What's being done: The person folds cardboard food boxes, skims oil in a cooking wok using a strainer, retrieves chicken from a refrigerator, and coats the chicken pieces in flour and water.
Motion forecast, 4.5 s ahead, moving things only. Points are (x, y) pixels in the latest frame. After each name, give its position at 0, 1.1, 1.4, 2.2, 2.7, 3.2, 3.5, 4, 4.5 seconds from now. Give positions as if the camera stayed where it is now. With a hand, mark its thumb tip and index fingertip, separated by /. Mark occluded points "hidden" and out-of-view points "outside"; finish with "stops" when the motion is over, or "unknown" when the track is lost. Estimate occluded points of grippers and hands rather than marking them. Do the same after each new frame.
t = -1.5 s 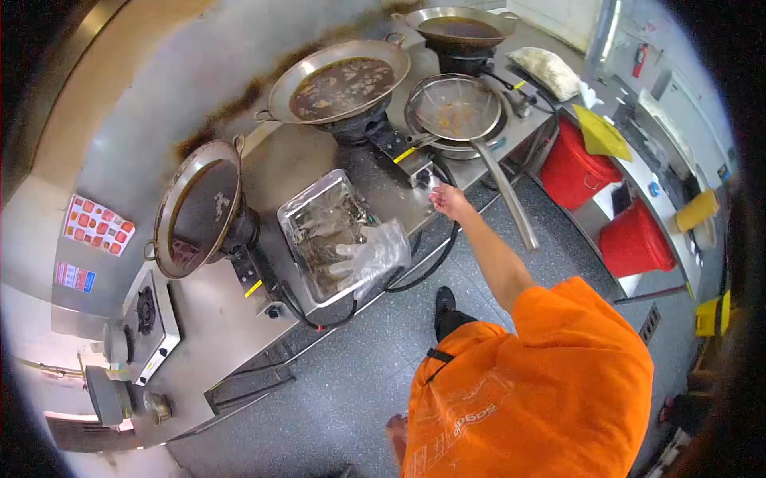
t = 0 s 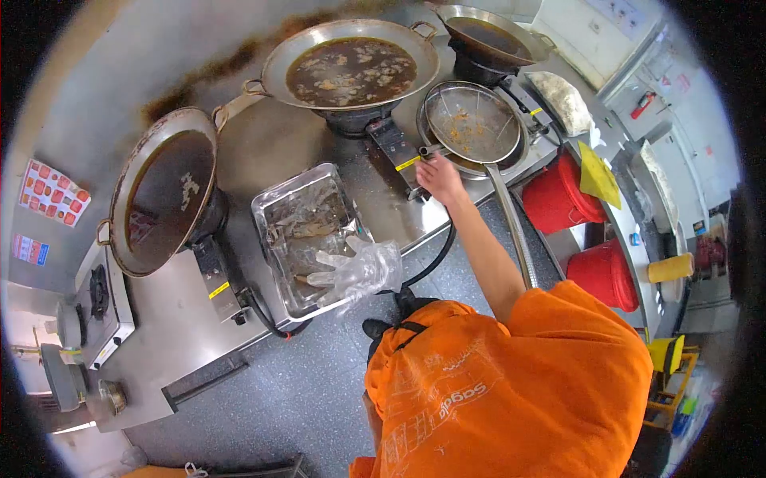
small mesh skimmer: hidden (430, 143) (446, 112) (469, 121) (391, 8) (364, 40) (334, 61) (309, 81) (331, 62)
left hand: (373, 381)/(376, 378) (352, 378)/(354, 374) (358, 384)/(361, 383) (345, 388)/(346, 383) (344, 374)/(349, 374) (359, 366)/(360, 368) (355, 357)/(358, 359) (343, 362)/(346, 364) (336, 365)/(339, 366)
right hand: (437, 153)/(429, 158) (503, 159)/(497, 173) (508, 163)/(491, 166) (533, 171)/(529, 161) (453, 41)/(453, 35) (420, 63)/(421, 62) (396, 77)/(398, 75) (408, 74)/(409, 81) (429, 81)/(436, 93)

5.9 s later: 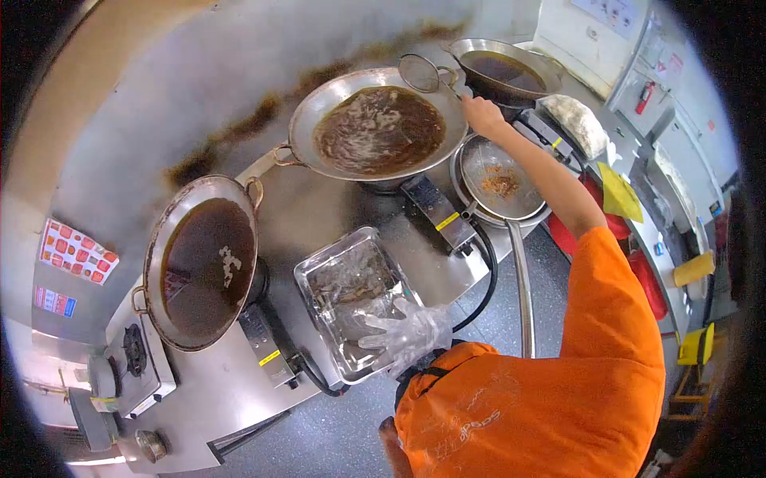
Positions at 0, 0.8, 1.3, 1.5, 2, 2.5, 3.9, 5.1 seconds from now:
small mesh skimmer: (419, 73) (344, 150) (344, 156) (363, 137) (503, 153) (484, 71) (360, 155) (466, 97)
left hand: (398, 417)/(399, 418) (401, 418)/(404, 421) (389, 420)/(395, 422) (389, 420)/(394, 424) (392, 413)/(393, 415) (383, 409)/(388, 408) (394, 403)/(395, 404) (379, 415)/(382, 416)
right hand: (473, 110)/(472, 102) (427, 145)/(421, 149) (446, 139)/(444, 150) (462, 147)/(466, 163) (562, 220)/(558, 205) (560, 155)/(560, 144) (453, 137)/(455, 144) (535, 158)/(533, 160)

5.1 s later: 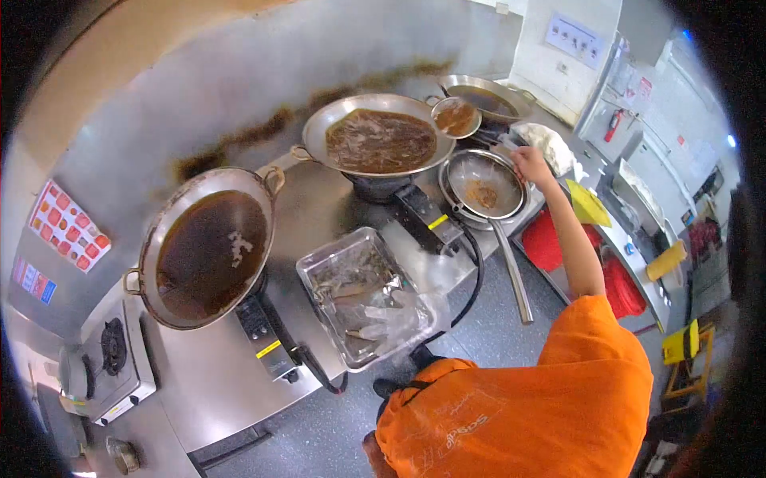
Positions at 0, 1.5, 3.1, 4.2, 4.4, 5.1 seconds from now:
small mesh skimmer: (455, 117) (506, 183) hidden hidden hidden hidden
left hand: (376, 418)/(379, 419) (500, 364)/(493, 366) (648, 201)/(645, 200) (704, 280)/(706, 277) (702, 274)/(704, 272) (685, 225)/(684, 221)
right hand: (512, 154)/(510, 157) (550, 423)/(546, 429) (643, 414)/(640, 417) (704, 273)/(701, 270) (704, 268)/(701, 262) (674, 217)/(674, 217)

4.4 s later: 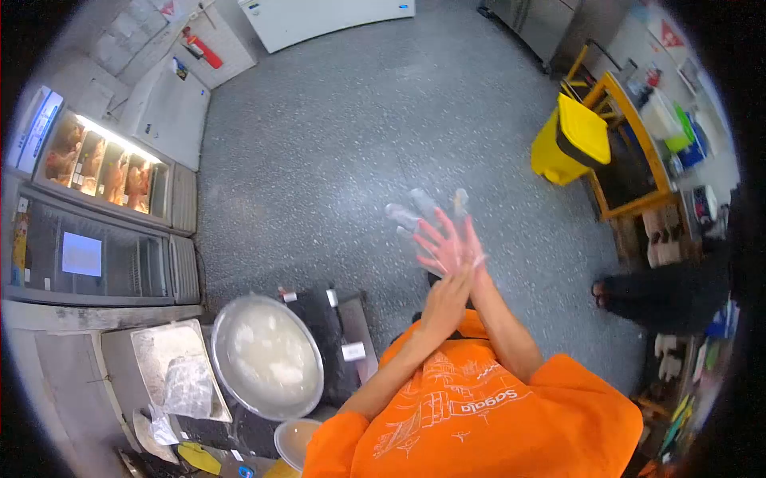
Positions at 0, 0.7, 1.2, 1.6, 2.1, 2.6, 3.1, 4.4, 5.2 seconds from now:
glass refrigerator door: (102, 167) (102, 167) (102, 167) (102, 167) (85, 170) (81, 152) (135, 92) (70, 125) (70, 125)
left hand: (459, 293)/(471, 265) (293, 152)/(287, 138) (180, 173)/(181, 169) (96, 165)/(92, 165) (64, 172)/(58, 185) (65, 175)/(63, 177) (51, 195)/(49, 196) (49, 184)/(41, 191) (49, 189)/(41, 194)
right hand: (467, 217)/(434, 213) (274, 146)/(275, 149) (272, 126)/(276, 127) (260, 126)/(265, 124) (166, 126)/(169, 127) (139, 158)/(137, 156) (138, 130)/(143, 125) (79, 135)/(78, 136) (65, 168)/(63, 168)

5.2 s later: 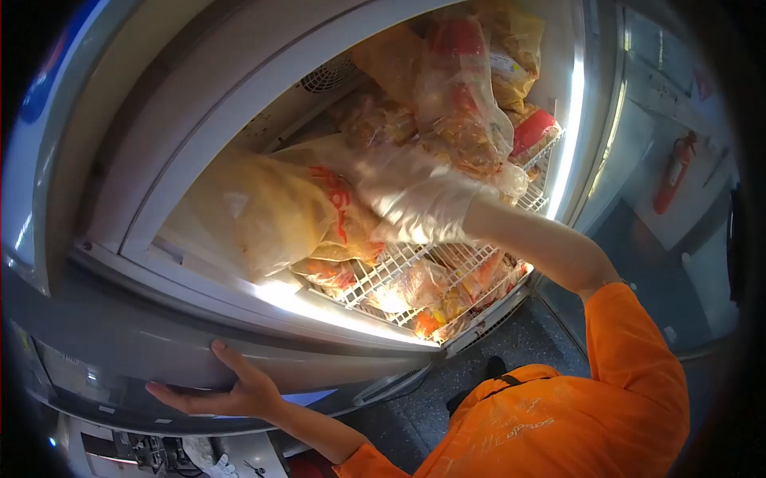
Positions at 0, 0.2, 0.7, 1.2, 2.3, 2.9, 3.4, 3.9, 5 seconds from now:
yellowish plastic bag: (257, 215) (257, 215) (323, 151) (269, 224) (255, 163) (256, 175) (293, 167) (278, 156) outside
clear plastic bag of chicken: (371, 179) (370, 181) (380, 207) stops
raw chicken drumstick: hidden hidden hidden hidden hidden hidden hidden (285, 189) outside
left hand: (214, 340)/(151, 381) (214, 339)/(153, 383) (214, 342)/(156, 388) (216, 341)/(155, 385) (215, 348)/(156, 385) (217, 348)/(157, 383) (217, 348)/(158, 383) (213, 349)/(158, 377) (620, 407)/(620, 397)
right hand: (385, 213)/(373, 191) (392, 209)/(378, 178) (393, 154)/(388, 134) (315, 261)/(311, 241) (304, 132)/(282, 121) (325, 190)/(324, 176) (326, 214)/(325, 200) (302, 192)/(306, 180) outside

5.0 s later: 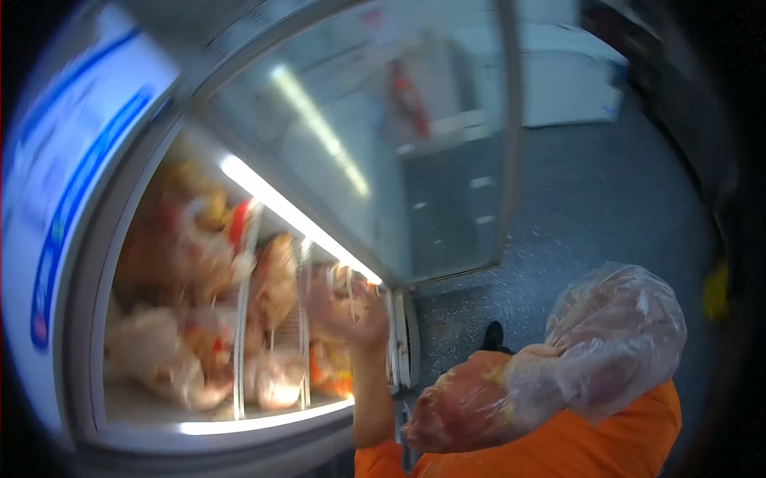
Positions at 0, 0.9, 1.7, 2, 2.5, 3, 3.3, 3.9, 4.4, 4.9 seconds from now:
raw chicken drumstick: (473, 404) hidden outside outside outside outside outside outside outside hidden
left hand: (351, 293)/(311, 295) (584, 352)/(580, 347) (627, 472)/(624, 469) (623, 448)/(619, 443) (644, 462)/(642, 461) (655, 430)/(652, 427) (664, 431)/(661, 430) (659, 421)/(656, 420) (649, 438)/(645, 436) (649, 442)/(646, 441)

